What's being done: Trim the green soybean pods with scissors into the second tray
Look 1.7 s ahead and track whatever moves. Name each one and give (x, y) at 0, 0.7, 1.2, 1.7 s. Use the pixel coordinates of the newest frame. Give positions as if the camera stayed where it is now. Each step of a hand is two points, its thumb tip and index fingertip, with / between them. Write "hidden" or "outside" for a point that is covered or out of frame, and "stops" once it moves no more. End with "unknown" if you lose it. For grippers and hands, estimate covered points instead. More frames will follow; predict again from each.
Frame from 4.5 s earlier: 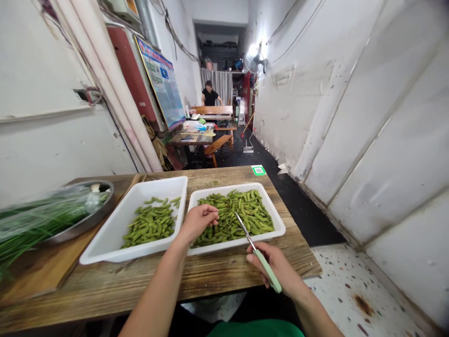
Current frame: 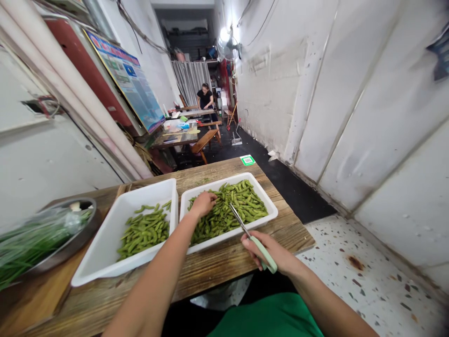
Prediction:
green soybean pod: (216, 198) (224, 213) (224, 214) (214, 213)
left hand: (216, 203)/(218, 202) (228, 215)/(230, 214) (227, 216)/(228, 212) (224, 214)/(220, 214)

